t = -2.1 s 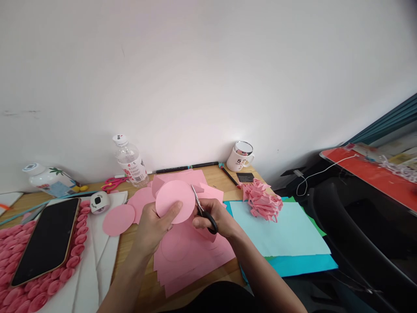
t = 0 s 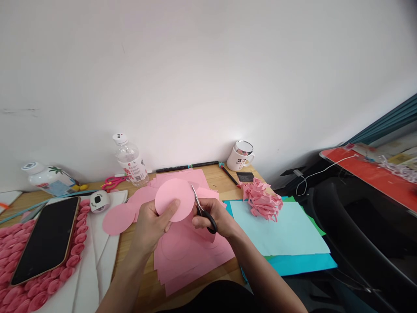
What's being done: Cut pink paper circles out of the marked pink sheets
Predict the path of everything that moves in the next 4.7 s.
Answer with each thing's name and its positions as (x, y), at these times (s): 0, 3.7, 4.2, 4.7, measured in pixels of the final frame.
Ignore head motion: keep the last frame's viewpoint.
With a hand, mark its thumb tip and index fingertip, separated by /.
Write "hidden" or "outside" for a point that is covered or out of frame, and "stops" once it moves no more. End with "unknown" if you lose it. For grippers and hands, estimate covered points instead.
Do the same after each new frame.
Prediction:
pink paper circle: (175, 200) (185, 214) (187, 209) (186, 207)
pink sheet marked with circles: (195, 191) (170, 251) stops
right hand: (190, 224)/(198, 219) (193, 215)/(196, 211) (193, 211)/(194, 204) (194, 204)/(193, 202)

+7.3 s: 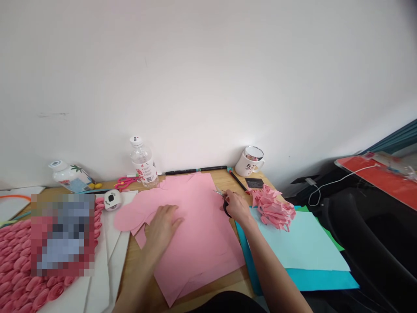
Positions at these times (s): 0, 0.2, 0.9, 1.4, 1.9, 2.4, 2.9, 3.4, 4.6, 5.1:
black-handled scissors: (225, 200) (225, 198) (235, 206) (235, 206) (214, 222) (207, 216) (206, 214) (203, 207) (199, 213) (198, 214)
pink sheet marked with circles: (176, 244) (175, 244) (192, 184) (183, 160) (146, 153) (151, 157) (154, 156) (163, 160) (157, 163) (152, 162)
left hand: (179, 217)/(179, 208) (208, 239)/(201, 210) (164, 207)/(165, 201) (193, 193)/(188, 180) (181, 185)/(171, 176) (188, 189)/(178, 177) (193, 194)/(183, 182) (190, 190)/(182, 177) (185, 199)/(178, 186) (185, 200)/(175, 188)
right hand: (224, 207)/(223, 200) (222, 204)/(223, 200) (226, 206)/(225, 203) (223, 198)/(225, 197) (207, 234)/(204, 228) (195, 224)/(202, 221) (193, 221)/(202, 214) (190, 210)/(194, 205) (187, 221)/(197, 220) (186, 220)/(189, 211)

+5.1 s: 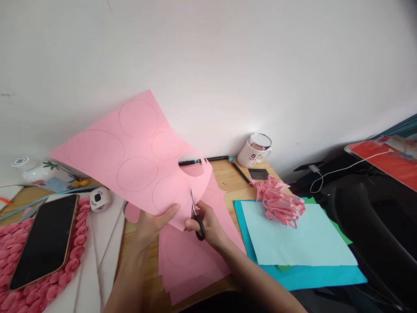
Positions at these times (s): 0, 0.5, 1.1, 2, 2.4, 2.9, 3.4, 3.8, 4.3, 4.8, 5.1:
black-handled scissors: (195, 216) (198, 216) (198, 216) (202, 215) (202, 214) (203, 229) stops
pink sheet marked with circles: (140, 156) (145, 157) (145, 158) (177, 168) (179, 170) (181, 177) (181, 190) stops
right hand: (181, 226)/(185, 211) (187, 225)/(187, 197) (185, 221)/(187, 201) (186, 214)/(189, 211) (185, 215)/(188, 217) (186, 236)/(192, 230) (191, 233)/(191, 213) (190, 232)/(195, 220) (191, 234)/(191, 221) (190, 236)/(193, 228) (190, 234)/(195, 234)

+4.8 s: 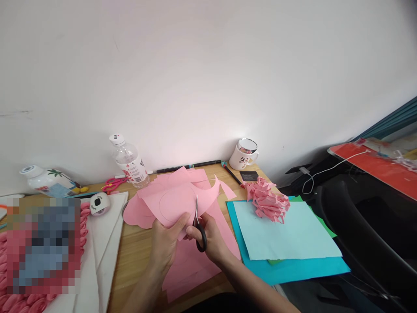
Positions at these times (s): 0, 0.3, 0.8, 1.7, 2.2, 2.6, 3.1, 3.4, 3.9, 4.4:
black-handled scissors: (197, 224) (198, 224) (201, 225) (203, 225) (203, 224) stops
pink sheet marked with circles: (177, 191) (177, 192) (181, 193) (182, 194) (183, 195) stops
left hand: (192, 215)/(187, 213) (191, 219)/(189, 216) (193, 217)/(190, 214) (193, 218)/(191, 212) (194, 218)/(193, 220) (192, 220)/(187, 205) (193, 220)/(188, 200) (193, 220)/(188, 203) (191, 221)/(187, 206) (188, 223)/(185, 205)
right hand: (184, 230)/(188, 225) (184, 229)/(188, 230) (186, 231)/(190, 219) (190, 228)/(191, 217) (191, 231)/(195, 217) (190, 233)/(195, 218) (190, 234)/(201, 223) (191, 232)/(199, 222) (192, 231)/(201, 228) (192, 234)/(199, 215)

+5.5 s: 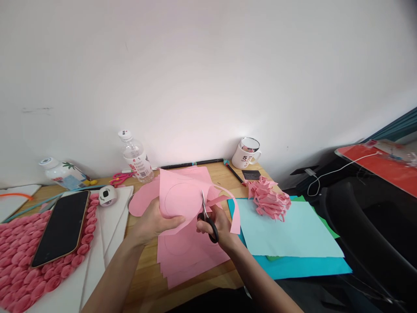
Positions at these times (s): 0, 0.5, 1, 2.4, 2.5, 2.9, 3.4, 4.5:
black-handled scissors: (207, 217) (207, 218) (207, 219) (206, 220) (205, 220) (202, 217) (193, 221) (196, 219)
pink sheet marked with circles: (186, 191) (187, 191) (186, 193) (181, 194) (180, 194) (179, 188) (173, 192) (175, 191)
left hand: (186, 218)/(186, 199) (187, 218)/(187, 195) (186, 214)/(188, 192) (180, 215)/(183, 190) (179, 214)/(183, 190) (166, 213)/(174, 187) (185, 200)/(180, 194) (187, 201)/(184, 206)
right hand: (193, 224)/(200, 208) (192, 226)/(201, 212) (193, 231)/(199, 216) (193, 229)/(196, 226) (192, 230)/(196, 228) (189, 217)/(195, 227) (175, 230)/(185, 224) (182, 223)/(185, 222)

